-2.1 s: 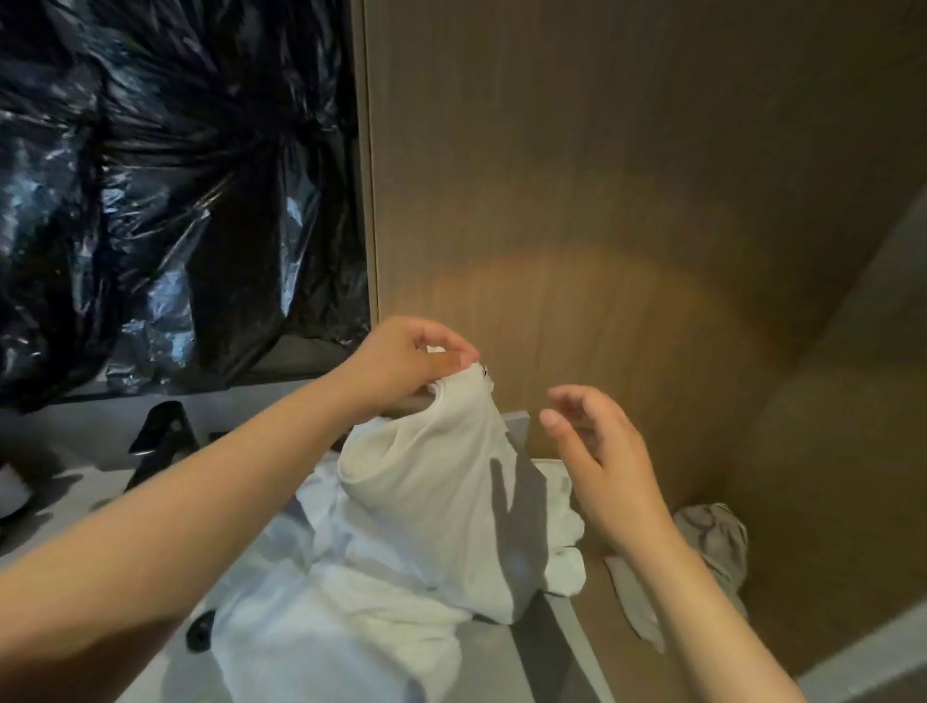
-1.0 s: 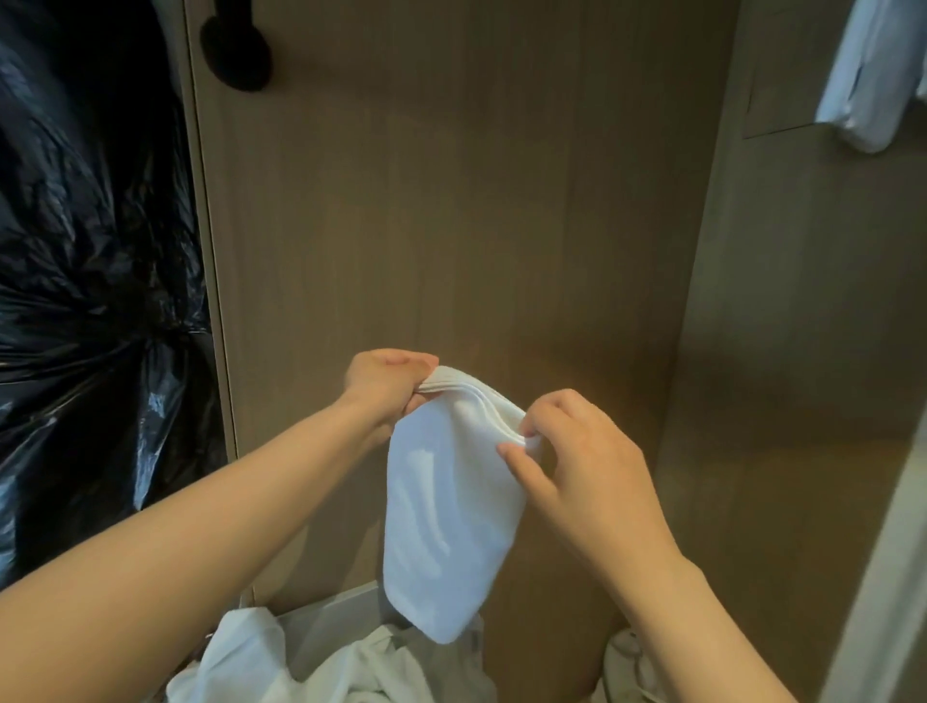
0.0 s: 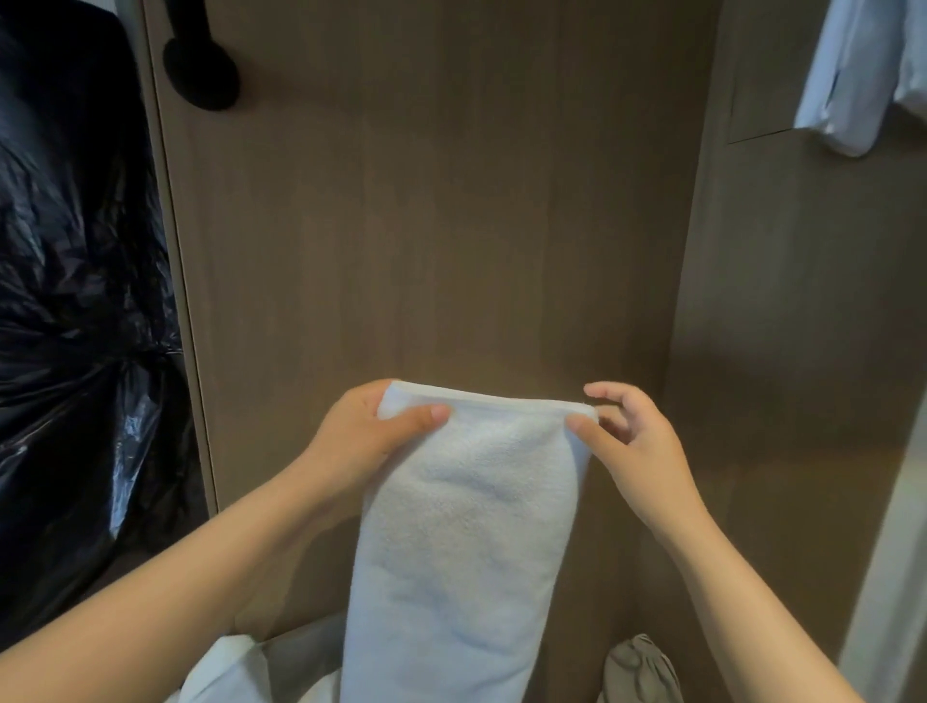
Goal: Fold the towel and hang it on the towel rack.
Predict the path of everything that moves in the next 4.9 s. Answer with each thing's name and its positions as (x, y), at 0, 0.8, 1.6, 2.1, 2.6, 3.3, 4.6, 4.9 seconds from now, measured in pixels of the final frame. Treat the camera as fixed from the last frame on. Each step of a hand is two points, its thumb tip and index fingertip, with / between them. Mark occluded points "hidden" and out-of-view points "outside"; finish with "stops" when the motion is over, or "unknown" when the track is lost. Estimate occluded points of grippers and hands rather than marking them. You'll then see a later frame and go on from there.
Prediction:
white hand towel: (463, 544) (552, 559) (854, 490) (889, 401) (763, 340) (752, 323) (851, 109) (795, 66)
left hand: (451, 411)/(442, 410) (494, 394)/(491, 406) (809, 294)/(753, 336) (867, 253)/(833, 284) (743, 240)/(717, 271) (743, 236)/(726, 267) outside outside
right hand: (570, 416)/(580, 392) (702, 397)/(678, 427) outside outside (814, 247)/(822, 263) (754, 237)/(754, 267) outside outside

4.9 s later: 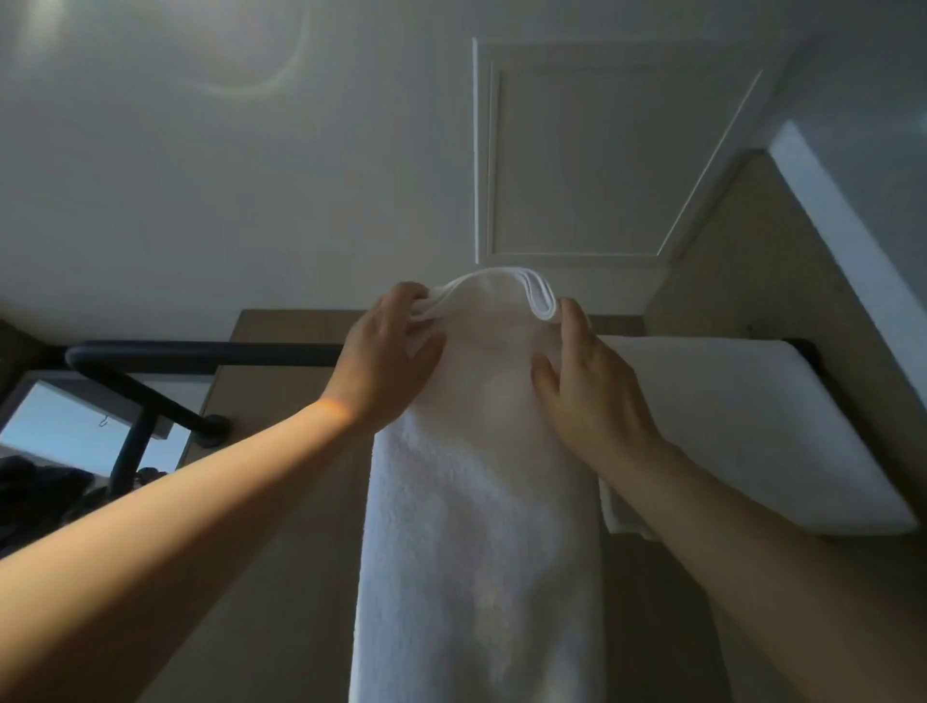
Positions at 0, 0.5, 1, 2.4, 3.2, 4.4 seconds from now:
white hand towel: (482, 500) (497, 511) (499, 516) (512, 448) (501, 459) (504, 398)
left hand: (436, 333)/(425, 300) (447, 330)/(433, 314) (440, 368)/(431, 408) (452, 303)/(408, 308) (425, 349)/(395, 385) (461, 317)/(417, 332)
right hand: (539, 356)/(560, 302) (526, 329)/(537, 346) (529, 328)/(543, 360) (576, 308)/(578, 297) (557, 328)/(578, 343) (573, 319)/(601, 335)

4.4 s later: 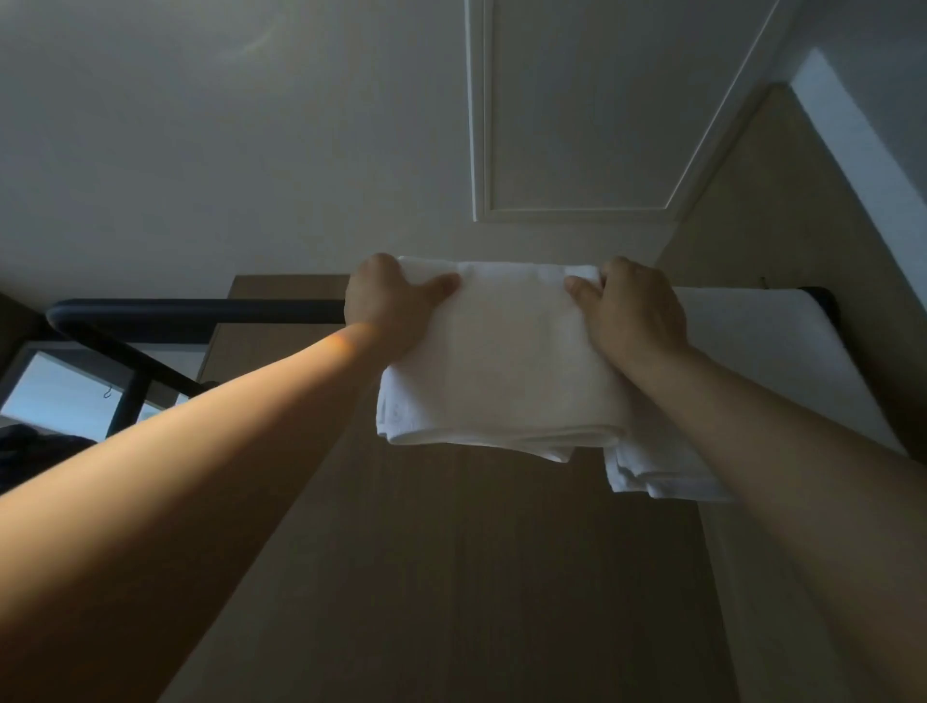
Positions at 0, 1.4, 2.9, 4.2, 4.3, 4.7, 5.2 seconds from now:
white hand towel: (500, 355) (471, 374) (467, 384) (457, 385) (460, 388) (460, 387) (494, 390)
left hand: (454, 269)/(409, 287) (407, 368)/(426, 397) (404, 420)/(405, 442) (430, 367)/(396, 382) (430, 367)/(396, 382) (433, 367)/(397, 381) (470, 366)/(437, 380)
right hand: (573, 270)/(602, 287) (523, 389)/(529, 387) (541, 442)/(545, 465) (486, 312)/(493, 309) (467, 294)/(481, 291) (464, 303)/(492, 307) (499, 303)/(525, 304)

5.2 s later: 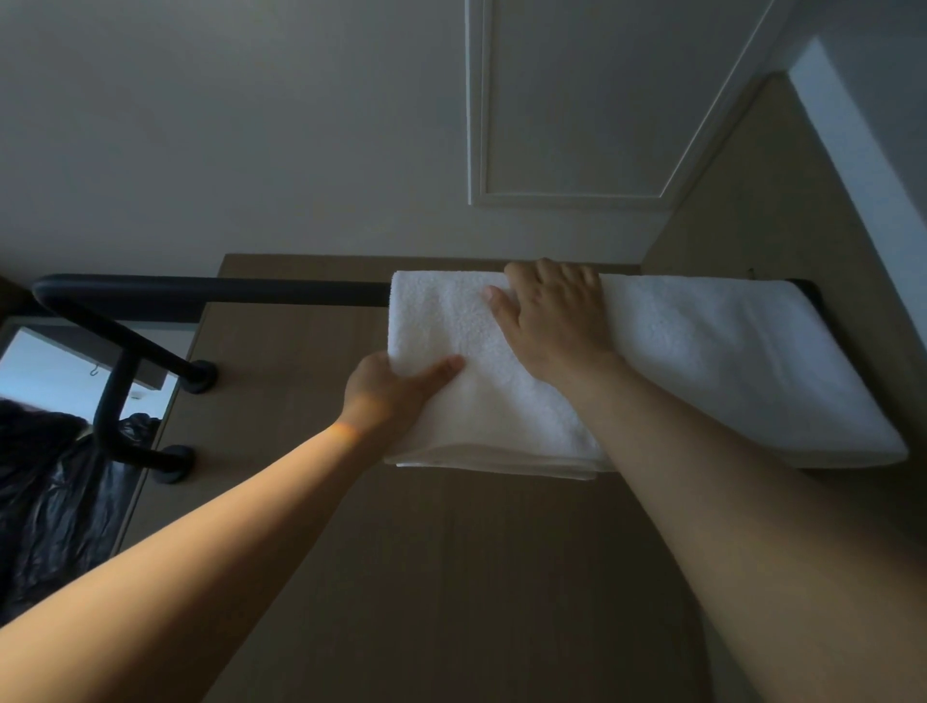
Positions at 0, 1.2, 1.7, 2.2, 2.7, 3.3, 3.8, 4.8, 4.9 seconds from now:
left hand: (462, 350)/(429, 363) outside/(433, 695) outside unknown
right hand: (493, 287)/(518, 289) outside/(537, 664) outside unknown

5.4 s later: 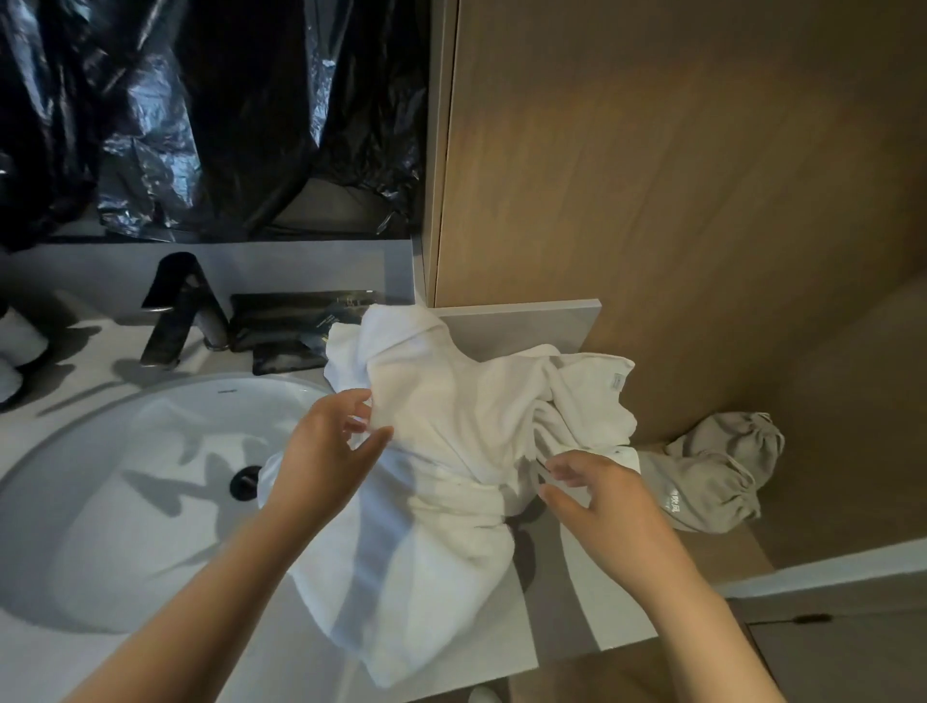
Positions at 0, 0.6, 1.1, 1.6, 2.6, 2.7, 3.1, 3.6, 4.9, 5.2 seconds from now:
white hand towel: (456, 449) (456, 449) (444, 448) (453, 438) (484, 479) (485, 483) (477, 489) (432, 447) (485, 455) (493, 464)
left hand: (388, 428)/(376, 399) (396, 541)/(375, 536) (416, 474)/(398, 485) (417, 435)/(397, 446) (486, 527)/(456, 461) (475, 520)/(450, 491) (441, 478)/(427, 497) (403, 464)/(391, 484) (448, 390)/(440, 399) (483, 411)/(453, 378)
right hand: (543, 479)/(543, 466) (490, 531)/(488, 504) (479, 529)/(486, 505) (479, 519)/(483, 545) (571, 439)/(572, 467) (572, 447)/(566, 471) (560, 470)/(590, 451) (479, 441)/(484, 437) (565, 439)/(582, 436) (569, 422)/(577, 444)

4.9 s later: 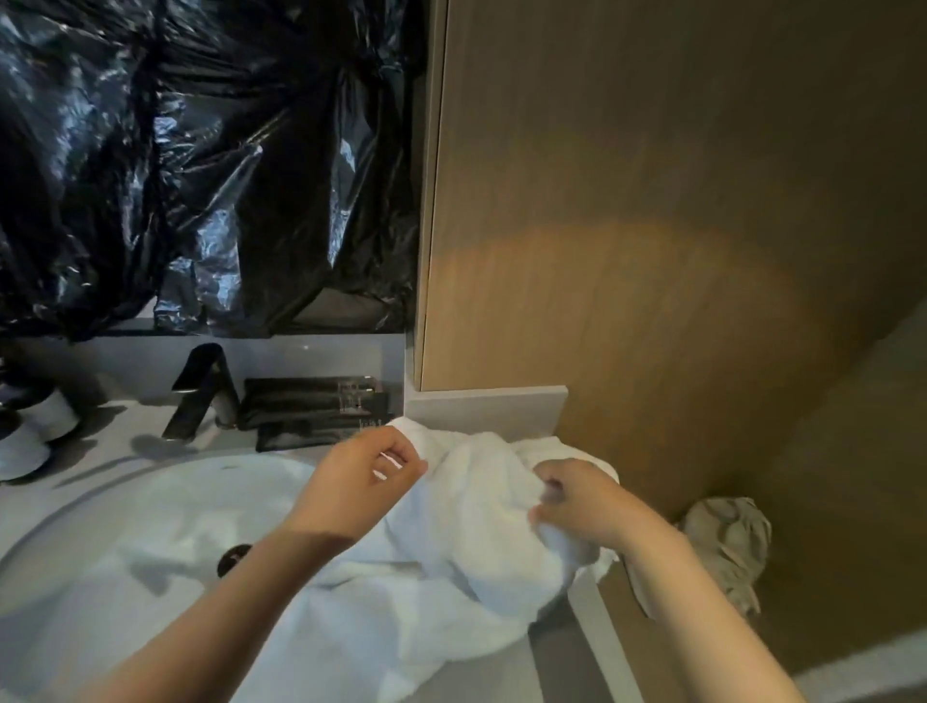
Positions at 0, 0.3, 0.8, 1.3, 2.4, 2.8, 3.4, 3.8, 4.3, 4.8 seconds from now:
white hand towel: (463, 529) (476, 538) (472, 557) (469, 558) (443, 459) (451, 521) (469, 521) (473, 531) (440, 522) (436, 459)
left hand: (423, 460)/(416, 468) (456, 481)/(432, 453) (443, 597)/(430, 591) (430, 502)/(396, 474) (395, 346)/(393, 341) (425, 566)/(414, 548) (486, 550)/(487, 510) (456, 506)/(452, 507) (408, 381)/(417, 394) (368, 267)/(388, 289)
right hand: (528, 509)/(541, 504) (525, 489)/(538, 512) (493, 503)/(516, 534) (499, 591)/(484, 574) (479, 306)/(480, 335) (493, 565)/(485, 565) (517, 570)/(507, 563) (524, 557)/(516, 552) (457, 435)/(446, 437) (523, 398)/(516, 425)

